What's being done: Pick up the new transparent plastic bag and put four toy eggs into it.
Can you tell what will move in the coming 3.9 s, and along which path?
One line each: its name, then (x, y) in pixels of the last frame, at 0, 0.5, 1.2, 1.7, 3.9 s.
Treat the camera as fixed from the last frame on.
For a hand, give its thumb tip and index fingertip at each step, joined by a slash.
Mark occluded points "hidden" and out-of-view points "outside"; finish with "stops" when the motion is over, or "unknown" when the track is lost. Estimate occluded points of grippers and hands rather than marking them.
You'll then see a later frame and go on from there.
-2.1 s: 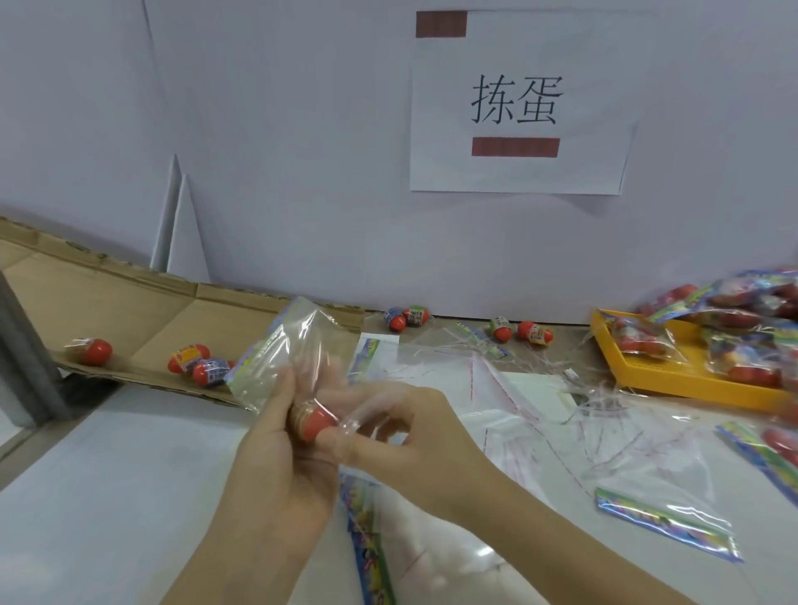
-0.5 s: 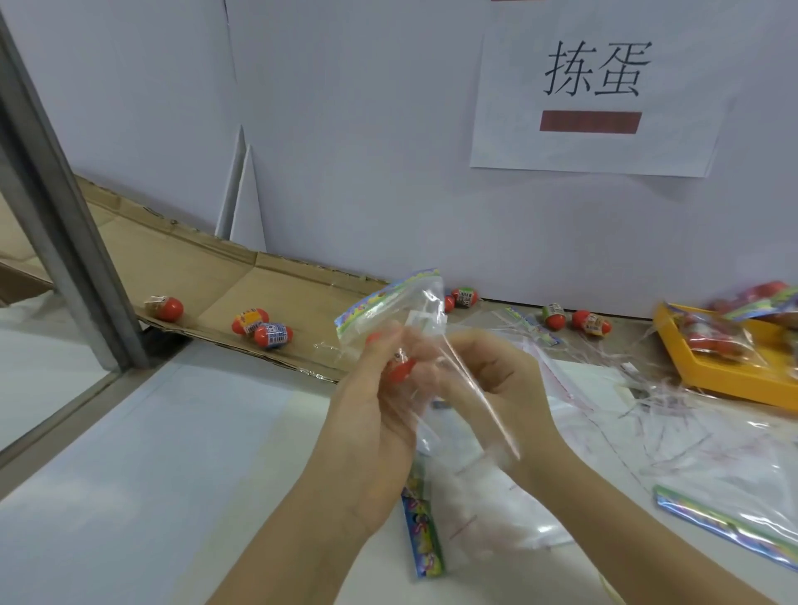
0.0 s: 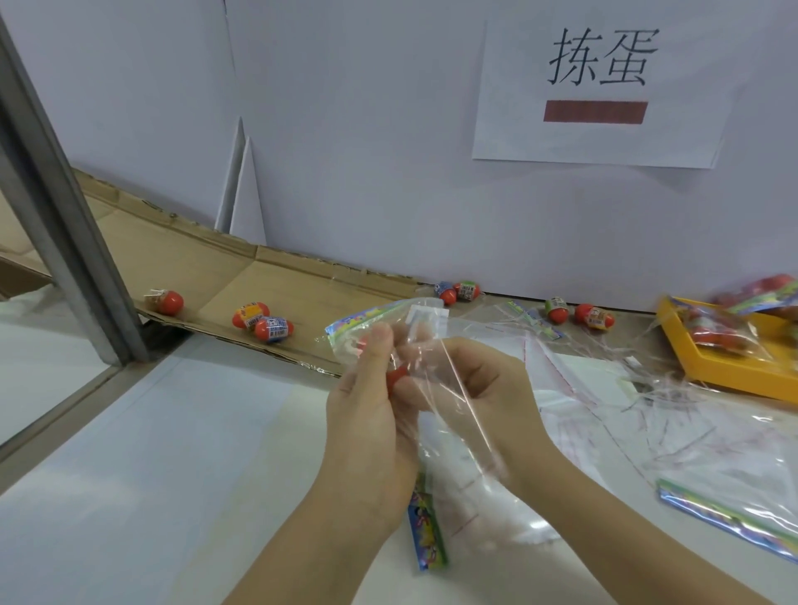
clear plastic bag with colorful header: (411, 368) (376, 366) (373, 359) (371, 370) (459, 373)
red toy egg with brown wrapper: (390, 368) (325, 350) (366, 376) (353, 382) (426, 387)
red toy egg with blue wrapper: (445, 293) (445, 293) (457, 282) (447, 369) (450, 353)
right hand: (391, 390)/(397, 367) (418, 366)/(394, 320) (450, 280)/(454, 266) (462, 381)/(459, 346) (477, 381)/(474, 356)

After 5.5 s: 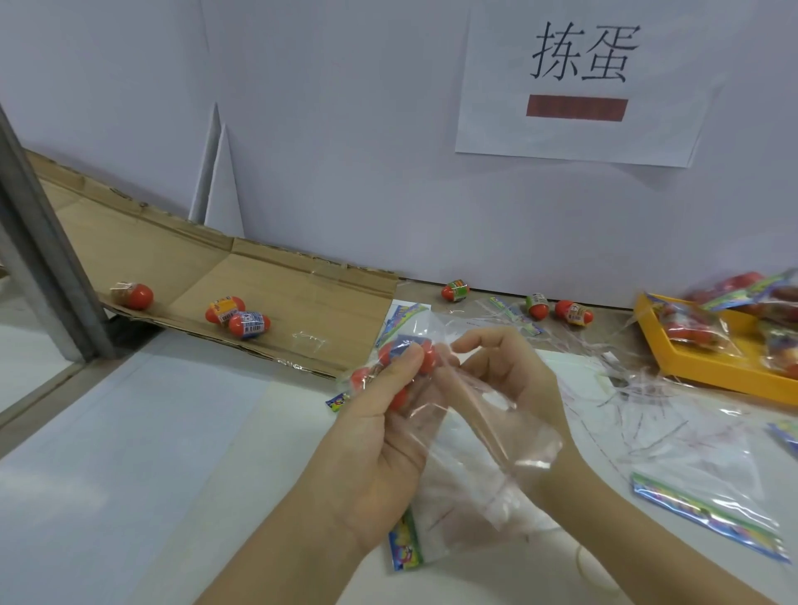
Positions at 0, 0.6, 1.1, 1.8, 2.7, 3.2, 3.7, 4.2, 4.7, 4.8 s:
clear plastic bag with colorful header: (443, 405) (438, 402) (375, 369) (360, 384) (356, 377) (354, 378) (377, 386) (382, 366) (392, 361) (395, 362)
red toy egg with brown wrapper: (380, 388) (395, 409) (338, 384) (336, 394) (317, 392) (313, 393) (348, 400) (355, 375) (369, 369) (373, 368)
red toy egg with blue wrapper: (409, 354) (415, 367) (347, 344) (342, 356) (333, 360) (330, 359) (356, 365) (362, 340) (374, 332) (377, 332)
red toy egg with green wrapper: (455, 291) (455, 291) (455, 291) (491, 318) (407, 390) (418, 392) (419, 406) (406, 384) (396, 388) (398, 387)
left hand: (436, 360)/(440, 350) (410, 362)/(412, 361) (343, 317)/(363, 320) (346, 329)/(358, 341) (355, 339)/(370, 344) (351, 337)/(357, 338) (393, 348)/(399, 350) (359, 344)/(395, 334) (359, 335)/(402, 330) (360, 338)/(404, 330)
right hand: (426, 375)/(446, 357) (418, 391)/(438, 380) (448, 294)/(438, 266) (513, 302)/(477, 291) (400, 409)/(416, 383) (425, 396)/(428, 384) (397, 410)/(433, 400) (405, 419)/(408, 394) (407, 428)/(407, 382) (405, 429)/(408, 388)

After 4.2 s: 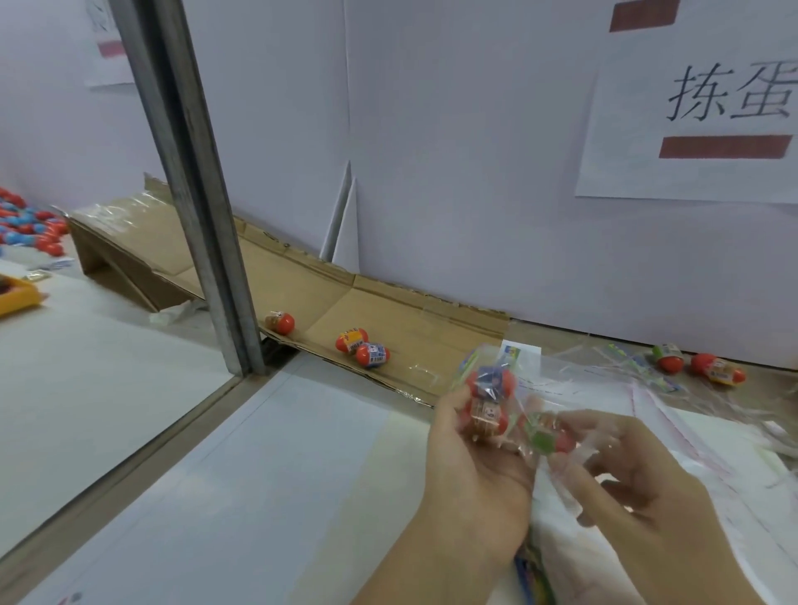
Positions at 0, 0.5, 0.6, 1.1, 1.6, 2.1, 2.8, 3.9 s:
clear plastic bag with colorful header: (517, 412) (529, 408) (532, 410) (533, 409) (548, 415) (531, 424) (493, 404) (546, 432)
red toy egg with brown wrapper: (484, 417) (498, 413) (501, 412) (486, 398) (499, 400) (491, 405) (458, 401) (506, 435)
red toy egg with blue wrapper: (491, 383) (503, 376) (506, 376) (515, 372) (530, 375) (519, 383) (479, 372) (516, 400)
red toy egg with green wrapper: (549, 434) (540, 437) (541, 437) (528, 434) (552, 426) (528, 445) (494, 419) (533, 449)
red toy egg with green wrapper: (668, 358) (668, 358) (668, 358) (668, 358) (668, 358) (668, 358) hidden (622, 445)
left hand: (491, 387)/(522, 380) (491, 378)/(530, 376) (492, 381)/(531, 376) (496, 384)/(536, 376) (519, 388)/(559, 382) (532, 406)/(549, 389) (493, 385)/(496, 374) (525, 407)/(539, 394)
right hand: (548, 471)/(557, 447) (556, 482)/(555, 433) (553, 483)/(555, 439) (539, 463)/(553, 457) (544, 460)/(563, 422) (536, 474)/(536, 419) (668, 354)/(678, 343) (584, 459)/(628, 432)

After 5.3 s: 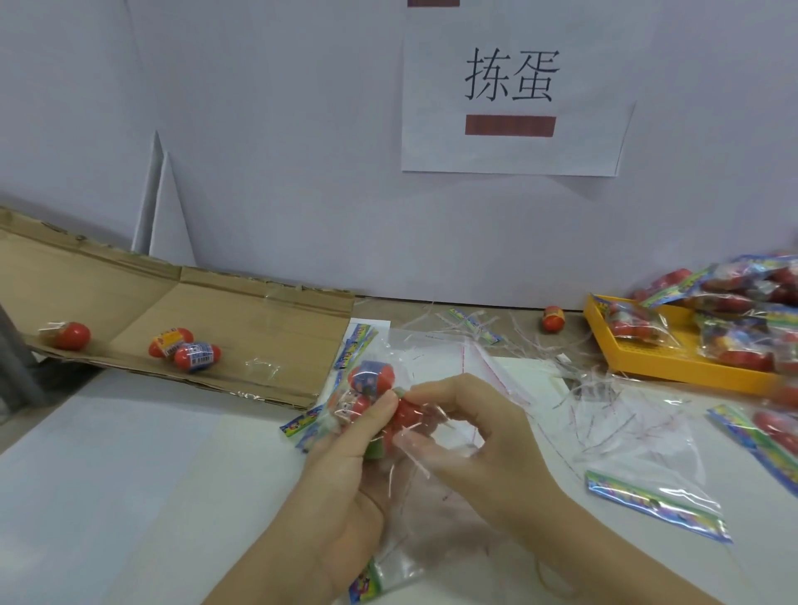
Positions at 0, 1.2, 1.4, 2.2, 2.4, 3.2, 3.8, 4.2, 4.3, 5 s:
clear plastic bag with colorful header: (380, 418) (409, 404) (415, 418) (401, 422) (397, 423) (424, 465) (445, 509) (436, 502) (427, 497) (359, 430)
red toy egg with brown wrapper: (350, 408) (398, 448) (394, 455) (381, 452) (377, 453) (411, 495) (429, 546) (418, 529) (409, 530) (349, 448)
red toy egg with blue wrapper: (372, 378) (435, 439) (438, 442) (426, 449) (423, 451) (454, 499) (473, 559) (464, 543) (454, 542) (389, 444)
red toy egg with green wrapper: (377, 443) (386, 378) (389, 382) (382, 390) (371, 394) (406, 431) (443, 472) (431, 459) (421, 459) (344, 400)
red toy egg with green wrapper: (413, 418) (435, 391) (434, 397) (424, 400) (416, 400) (447, 443) (481, 496) (469, 483) (457, 482) (383, 404)
thin clear adhesive backing strip: hidden (394, 298) (392, 300) (386, 307) (384, 310) (411, 343) (427, 365) (440, 367) (462, 367) (535, 385)
left hand: (406, 408)/(412, 383) (415, 414)/(423, 379) (414, 406)/(425, 388) (366, 372)/(387, 354) (352, 372)/(369, 348) (386, 392)/(383, 347) (429, 428)/(441, 367) (411, 414)/(438, 367) (403, 413)/(425, 371) (329, 382)/(338, 364)
right hand: (397, 441)/(403, 394) (448, 351)/(426, 327) (414, 383)/(406, 366) (437, 360)/(431, 362) (437, 361)/(432, 363) (438, 359)/(438, 343) (441, 356)/(438, 366) (460, 365)/(457, 371) (477, 351)/(479, 354) (539, 358)/(534, 359)

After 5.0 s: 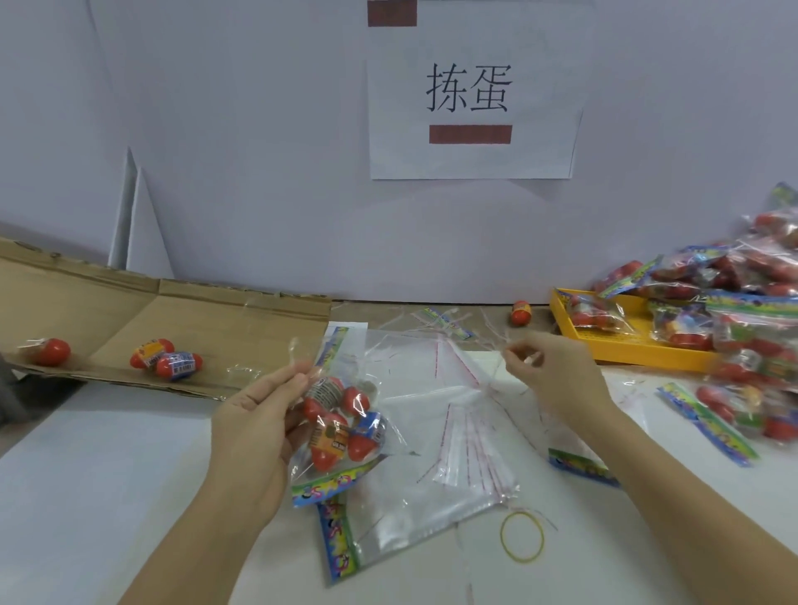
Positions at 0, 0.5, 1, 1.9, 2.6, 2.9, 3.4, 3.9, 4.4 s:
clear plastic bag with colorful header: (337, 424) (353, 423) (382, 412) (378, 415) (387, 421) (387, 420) (393, 419) (404, 428) (414, 428)
red toy egg with brown wrapper: (328, 442) (342, 441) (371, 437) (362, 437) (374, 446) (374, 442) (377, 444) (391, 446) (404, 452)
red toy egg with blue wrapper: (365, 435) (382, 432) (409, 427) (404, 433) (416, 434) (416, 429) (423, 432) (434, 434) (444, 431)
red toy egg with green wrapper: (322, 397) (335, 391) (358, 386) (355, 384) (358, 394) (357, 388) (360, 391) (372, 394) (376, 401)
red toy egg with green wrapper: (358, 398) (372, 389) (393, 387) (392, 387) (395, 390) (397, 386) (400, 386) (412, 389) (419, 392)
left hand: (307, 381)/(314, 364) (313, 373)/(320, 354) (333, 371)/(351, 353) (342, 376)/(351, 354) (338, 385)/(333, 404) (334, 371)/(347, 339) (341, 378)/(367, 340) (338, 383)/(327, 411) (342, 408)/(344, 443)
right hand: (504, 349)/(500, 351) (524, 307)/(518, 281) (404, 369)/(393, 370) (416, 362)/(410, 352) (419, 357)/(420, 358) (418, 351)/(417, 348) (423, 355)/(423, 351) (438, 357)/(445, 358) (437, 352)/(450, 354)

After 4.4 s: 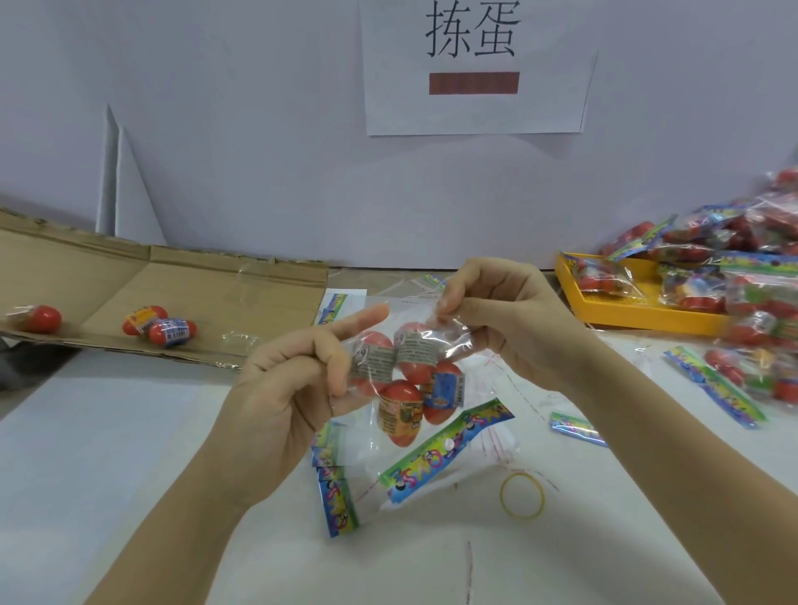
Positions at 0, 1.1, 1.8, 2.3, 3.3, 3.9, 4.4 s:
clear plastic bag with colorful header: (411, 389) (434, 364) (406, 373) (380, 388) (378, 399) stops
red toy egg with brown wrapper: (400, 413) (419, 384) (394, 393) (368, 408) (365, 406) (368, 408) (366, 413)
red toy egg with blue wrapper: (443, 392) (460, 364) (432, 378) (402, 401) (401, 412) stops
red toy egg with green wrapper: (372, 362) (390, 340) (371, 352) (365, 367) (365, 364) (370, 364) (363, 369)
red toy egg with green wrapper: (416, 352) (435, 327) (412, 345) (400, 366) (399, 371) stops
left hand: (337, 370)/(336, 403) (362, 364)/(363, 403) (342, 349)/(350, 359) (345, 350)/(356, 351) (343, 363)/(348, 368) (352, 382)/(348, 386) (350, 392)/(344, 386)
right hand: (436, 312)/(449, 313) (465, 290)/(475, 291) (441, 310)/(437, 306) (428, 306)/(434, 362) (423, 381)/(417, 385) (430, 378)/(433, 379) (416, 383)/(428, 385)

